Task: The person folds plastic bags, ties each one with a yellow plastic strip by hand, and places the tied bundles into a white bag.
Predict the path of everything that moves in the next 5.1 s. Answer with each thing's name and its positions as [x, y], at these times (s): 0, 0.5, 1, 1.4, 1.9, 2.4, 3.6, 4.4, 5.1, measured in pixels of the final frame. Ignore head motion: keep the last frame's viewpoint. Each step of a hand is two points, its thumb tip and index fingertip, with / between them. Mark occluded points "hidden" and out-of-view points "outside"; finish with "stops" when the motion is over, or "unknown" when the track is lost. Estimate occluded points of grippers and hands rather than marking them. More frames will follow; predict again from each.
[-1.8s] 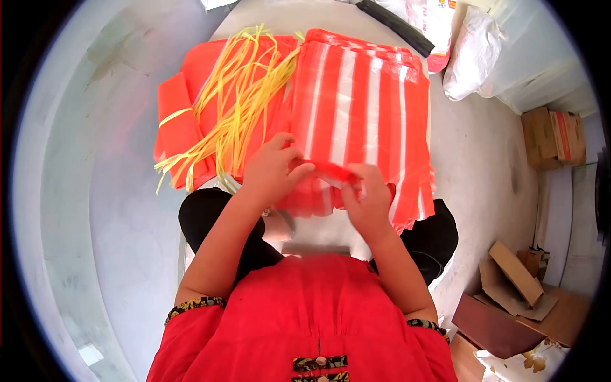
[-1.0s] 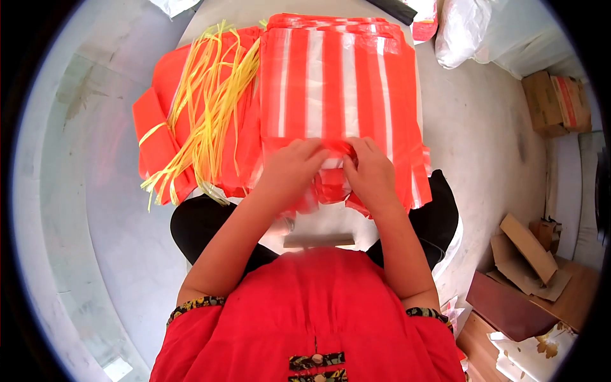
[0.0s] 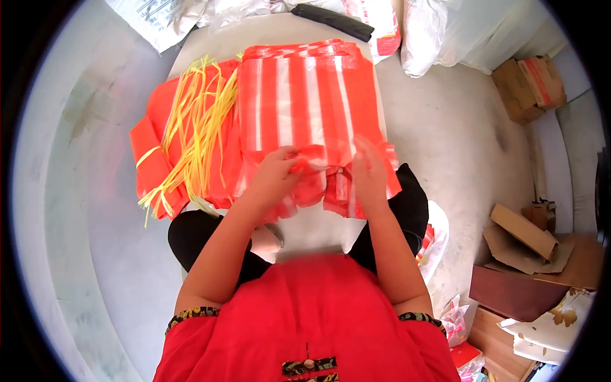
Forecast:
red and white striped plastic bag bundle: [307, 119] [311, 118] [307, 119] [300, 113] [299, 112] [293, 120] [286, 123] [286, 123] [291, 126]
left hand: [297, 170]/[304, 157] [296, 161]/[300, 158] [293, 180]/[312, 161] [292, 188]/[307, 168] [295, 185]/[304, 172] [294, 172]/[298, 164] [284, 164]/[289, 149] [255, 148]/[248, 140] [258, 156]/[253, 139]
right hand: [356, 153]/[353, 140] [373, 135]/[378, 121] [374, 199]/[384, 172] [314, 145]/[310, 128] [312, 147]/[306, 137] [330, 159]/[321, 148] [328, 162]/[312, 148] [324, 136]/[330, 136] [344, 159]/[337, 143]

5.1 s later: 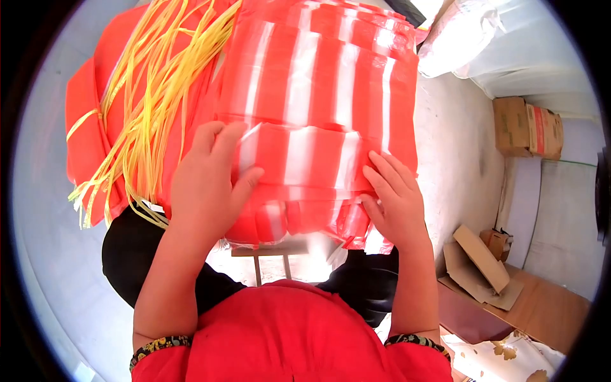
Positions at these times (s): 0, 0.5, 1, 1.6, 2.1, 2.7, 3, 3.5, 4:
red and white striped plastic bag bundle: [315, 124] [320, 120] [322, 150] [317, 140] [318, 141] [317, 138] [319, 138] [319, 150] [308, 109]
left hand: [249, 165]/[246, 135] [229, 174]/[256, 137] [234, 174]/[232, 173] [236, 130]/[223, 127] [287, 191]/[304, 139] [253, 185]/[271, 129] [245, 184]/[266, 132] [227, 167]/[234, 133] [283, 134]/[294, 85]
right hand: [371, 191]/[372, 169] [390, 184]/[377, 154] [416, 185]/[414, 182] [396, 143]/[397, 140] [312, 202]/[311, 150] [363, 183]/[355, 132] [382, 180]/[369, 139] [414, 173]/[406, 143] [331, 138]/[319, 93]

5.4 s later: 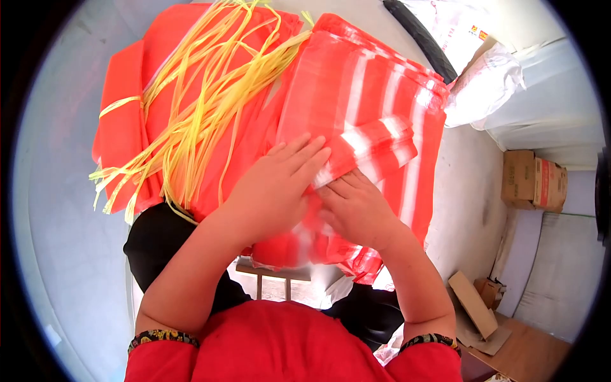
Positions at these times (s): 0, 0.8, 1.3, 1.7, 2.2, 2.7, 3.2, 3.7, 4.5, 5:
red and white striped plastic bag bundle: [339, 162] [341, 163] [341, 175] [345, 165] [339, 171] [338, 175] [343, 178] [339, 185] [313, 182] [320, 179]
yellow plastic strip: hidden hidden hidden hidden hidden hidden [194, 143] [259, 159] [296, 158] [352, 189]
left hand: [301, 193]/[323, 149] [291, 196]/[324, 162] [295, 199]/[322, 164] [315, 226]/[324, 183] [273, 201]/[269, 189] [212, 145]/[197, 119] [191, 129]/[198, 125] [220, 134]/[263, 148] [300, 179]/[294, 135] [303, 181]/[302, 133]
right hand: [321, 213]/[317, 190] [368, 168]/[374, 141] [352, 179]/[359, 142] [363, 178]/[385, 138] [332, 174]/[378, 129] [328, 176]/[378, 129] [334, 172]/[384, 129] [342, 168]/[371, 138] [342, 202]/[357, 156] [376, 207]/[371, 209]

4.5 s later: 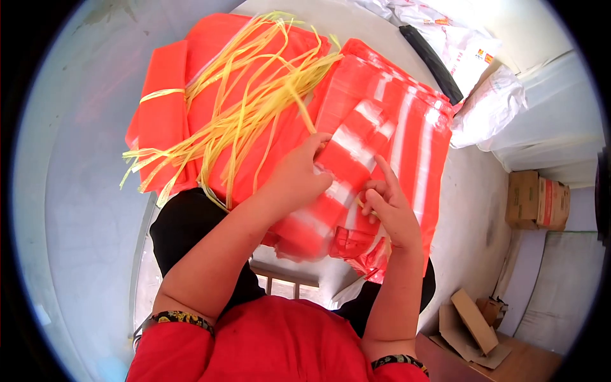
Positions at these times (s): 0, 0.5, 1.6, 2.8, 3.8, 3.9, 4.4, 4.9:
yellow plastic strip: [327, 159] [371, 188] [325, 156] [330, 176] [331, 172] [331, 173] [331, 167] [322, 165]
left hand: [330, 175]/[326, 139] [331, 177]/[333, 138] [310, 161]/[306, 158] [322, 166]/[318, 169] [315, 170]/[292, 168] [315, 169]/[293, 167] [317, 170]/[294, 169] [315, 175]/[310, 169]
right hand: [363, 197]/[375, 162] [389, 206]/[385, 209] [327, 168]/[324, 155] [331, 184]/[330, 181] [345, 178]/[348, 176] [336, 177]/[339, 175] [336, 168]/[331, 172] [325, 176]/[326, 171]

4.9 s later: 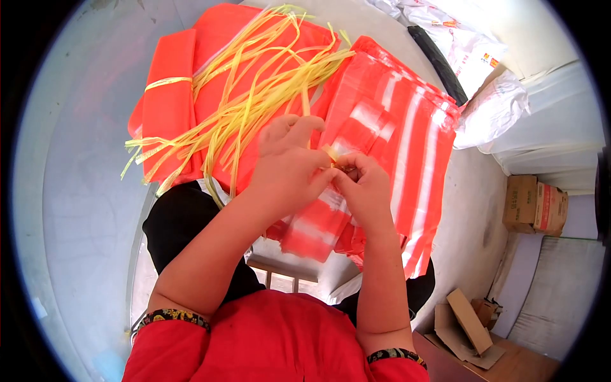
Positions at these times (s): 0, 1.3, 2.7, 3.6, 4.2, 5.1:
red and white striped plastic bag bundle: [340, 178] [339, 181] [339, 181] [343, 187] [354, 179] [371, 189]
yellow plastic strip: [333, 160] [343, 166] [342, 173] [349, 175] [354, 166] [374, 177]
left hand: [327, 170]/[322, 164] [331, 169]/[327, 167] [331, 167]/[326, 167] [332, 175]/[325, 175] [343, 163]/[348, 163] [353, 175]/[350, 172]
right hand: [334, 171]/[335, 166] [341, 175]/[342, 155] [350, 182]/[357, 159] [371, 190]/[380, 164] [345, 215]/[377, 174] [366, 218]/[386, 184]

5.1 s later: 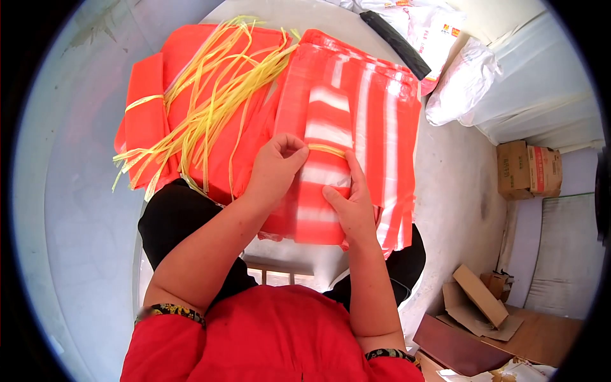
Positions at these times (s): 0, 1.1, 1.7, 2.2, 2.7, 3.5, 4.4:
red and white striped plastic bag bundle: [327, 160] [398, 201] [450, 289] [380, 295] [381, 294] stops
yellow plastic strip: [327, 149] [398, 197] [452, 287] [376, 296] [378, 294] [386, 294] hidden
left hand: [306, 150]/[304, 148] [314, 161]/[310, 125] [308, 154]/[312, 124] [307, 154]/[313, 125] [310, 154]/[316, 127] unknown
right hand: [325, 188]/[343, 154] [408, 226]/[415, 191] [442, 305]/[457, 294] [367, 308]/[379, 299] [369, 307]/[383, 296] [375, 298]/[385, 287] [380, 285]/[392, 278]

